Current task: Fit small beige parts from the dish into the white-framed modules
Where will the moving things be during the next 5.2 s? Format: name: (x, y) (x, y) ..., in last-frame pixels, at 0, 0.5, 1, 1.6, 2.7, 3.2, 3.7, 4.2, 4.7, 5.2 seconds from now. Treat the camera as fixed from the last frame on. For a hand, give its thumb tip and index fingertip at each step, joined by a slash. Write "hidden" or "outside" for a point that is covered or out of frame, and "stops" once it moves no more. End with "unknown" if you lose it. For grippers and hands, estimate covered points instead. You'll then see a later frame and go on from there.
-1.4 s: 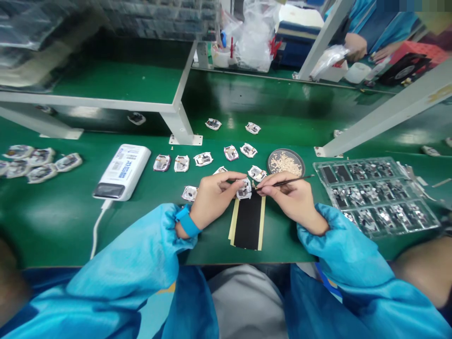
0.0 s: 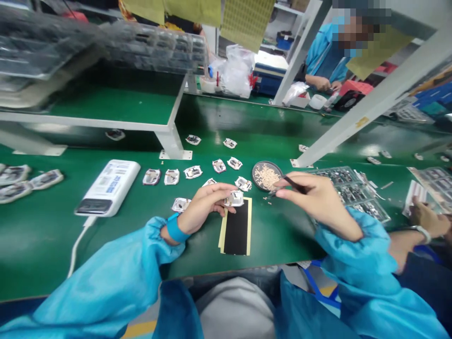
black tweezers: (294, 185) (253, 181) (254, 182) (251, 181) (251, 186) (251, 185) (250, 194) (254, 193) (274, 169) (276, 173)
white-framed module: (235, 198) (228, 185) (231, 185) (228, 187) (238, 189) (239, 187) (237, 190) (248, 190) (246, 148) (216, 143)
white-framed module: (230, 143) (230, 143) (230, 143) (230, 143) (230, 143) (230, 143) (230, 143) (230, 143) (230, 143) (211, 143)
small circuit board with screen: (277, 190) (234, 189) (234, 189) (233, 190) (237, 193) (238, 192) hidden hidden hidden hidden
left hand: (234, 191)/(237, 189) (231, 196)/(233, 179) (235, 198)/(234, 180) (234, 196)/(237, 181) (237, 197)/(241, 189) (238, 196)/(241, 188) (233, 198)/(241, 192) (236, 198)/(245, 191) (236, 150)/(236, 145) (212, 143)/(200, 148)
right hand: (277, 192)/(276, 185) (240, 191)/(241, 196) (240, 188)/(242, 194) (239, 188)/(244, 197) (235, 191)/(239, 195) (236, 193)/(242, 190) (241, 199)/(239, 193) (244, 197)/(242, 193) (269, 169)/(268, 170) (271, 170)/(264, 183)

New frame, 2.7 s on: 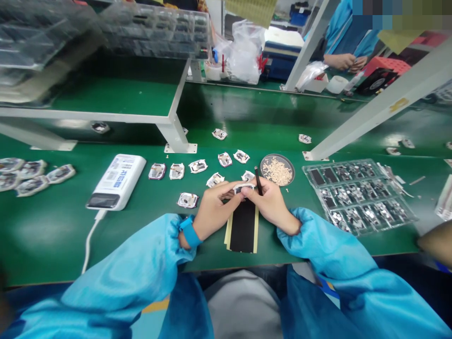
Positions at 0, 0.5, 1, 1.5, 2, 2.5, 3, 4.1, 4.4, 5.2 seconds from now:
black tweezers: (258, 182) (258, 181) (257, 191) (262, 190) (284, 162) (287, 168) (273, 179) (271, 178) (276, 177) (276, 184)
white-framed module: (243, 189) (244, 188) (242, 191) (253, 190) (252, 140) (201, 134) stops
white-framed module: (220, 134) (220, 134) (220, 134) (220, 134) (220, 134) (217, 136) (246, 194) (247, 191) (246, 192) (239, 193)
left hand: (244, 194)/(248, 185) (244, 193)/(248, 184) (239, 194)/(248, 188) (243, 194)/(251, 187) (242, 142)/(243, 137) (217, 136)/(205, 141) (245, 208)/(245, 190) (245, 206)/(246, 188) (245, 206)/(246, 188) (243, 193)/(242, 188)
right hand: (241, 188)/(245, 191) (242, 190)/(248, 186) (247, 196)/(246, 190) (251, 194)/(249, 190) (279, 163)/(277, 164) (281, 165)/(273, 178) (276, 170)/(270, 176) (263, 178)/(268, 177) (268, 176)/(274, 176) (266, 185)/(269, 184)

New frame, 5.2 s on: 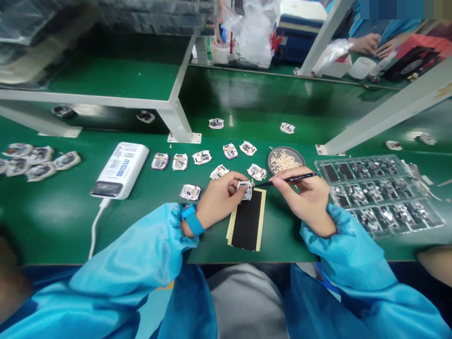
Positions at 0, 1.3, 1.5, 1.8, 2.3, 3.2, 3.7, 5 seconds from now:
black tweezers: (285, 180) (283, 188) (284, 188) (283, 187) (313, 189) (376, 178) hidden (287, 177)
white-framed module: (244, 190) (244, 184) (243, 183) (243, 182) (243, 177) (239, 190) (240, 185) (250, 174)
small circuit board with screen: hidden hidden hidden hidden hidden hidden (259, 187) (251, 179)
left hand: (248, 187)/(248, 182) (245, 179)/(245, 175) (244, 178)/(245, 173) (243, 178)/(245, 173) (244, 177)/(240, 167) (245, 179)/(244, 179) (243, 175)/(244, 175) (245, 180)/(243, 163)
right hand: (274, 180)/(278, 179) (269, 192)/(273, 187) (269, 192)/(272, 186) (269, 192)/(273, 186) (335, 162)/(318, 175) (347, 181)/(355, 179) (267, 190)/(266, 185) (259, 183)/(260, 187)

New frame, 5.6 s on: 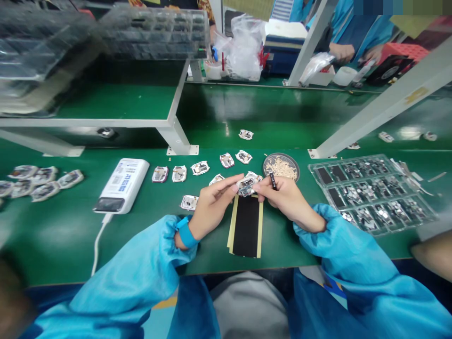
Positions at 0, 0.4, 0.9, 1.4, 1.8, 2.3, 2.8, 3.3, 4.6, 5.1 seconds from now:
black tweezers: (273, 182) (271, 181) (268, 184) (264, 187) (266, 187) (268, 185) (264, 193) (290, 166) (275, 178) (275, 177)
white-framed module: (245, 186) (246, 185) (245, 189) (247, 189) (251, 189) (251, 190) (243, 192) (246, 174) (218, 130) (218, 130)
white-framed module: (246, 135) (246, 135) (246, 135) (246, 135) (246, 135) (246, 135) (246, 135) (246, 135) (245, 197) (245, 196)
left hand: (240, 187)/(244, 176) (244, 193)/(245, 178) (247, 196)/(245, 181) (247, 196)/(247, 184) (248, 196)/(249, 182) (247, 193)/(252, 183) (243, 194)/(251, 185) (245, 176)/(249, 167) (243, 206)/(248, 187) (243, 206)/(248, 188)
right hand: (254, 186)/(255, 193) (253, 183)/(259, 196) (251, 187)/(258, 185) (245, 191)/(246, 188) (245, 191)/(247, 191) (247, 191)/(250, 185) (253, 195)/(249, 191) (281, 166)/(280, 169) (258, 186)/(261, 186) (258, 184)/(262, 183)

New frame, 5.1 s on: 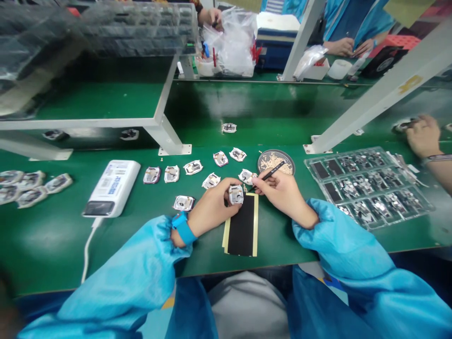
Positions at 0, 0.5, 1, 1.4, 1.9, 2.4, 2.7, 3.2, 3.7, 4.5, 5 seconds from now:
black tweezers: (268, 174) (271, 174) (274, 181) (270, 183) (268, 188) (275, 186) (272, 183) (271, 175) (308, 170) (372, 163) (261, 189)
small circuit board with screen: hidden hidden hidden hidden hidden hidden hidden hidden hidden (342, 163) (242, 190)
left hand: (238, 205)/(242, 186) (240, 206)/(242, 186) (238, 193)/(240, 187) (239, 193)/(241, 186) (239, 193)/(242, 184) (236, 186)/(242, 179) (234, 184)/(242, 177) (232, 182)/(237, 174) (242, 190)/(231, 178) (240, 181)/(243, 187) (234, 188)/(241, 178)
right hand: (252, 182)/(257, 181) (255, 178)/(259, 179) (254, 185)/(255, 185) (250, 188)/(249, 186) (248, 190)/(246, 188) (254, 193)/(252, 189) (255, 192)/(254, 190) (258, 182)/(257, 181) unknown

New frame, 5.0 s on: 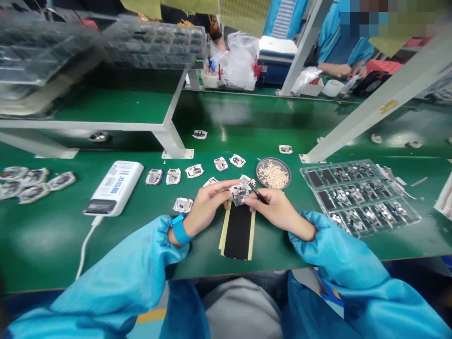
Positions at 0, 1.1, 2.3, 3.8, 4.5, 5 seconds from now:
black tweezers: (258, 194) (265, 191) (263, 183) (284, 171) (263, 182) (269, 180)
white-framed module: (238, 192) (242, 192) (242, 193) (216, 139) stops
white-framed module: (285, 149) (285, 149) (285, 149) (257, 142) (230, 202) (231, 202)
left hand: (233, 191)/(240, 183) (243, 201)/(243, 184) (241, 197)/(247, 189) (258, 146)/(252, 142) (239, 200)/(243, 197) (235, 203)/(239, 198)
right hand: (245, 199)/(248, 206) (246, 196)/(253, 195) (245, 191)/(247, 184) (272, 178)/(268, 179) (249, 189)/(252, 188) (256, 183)/(258, 184)

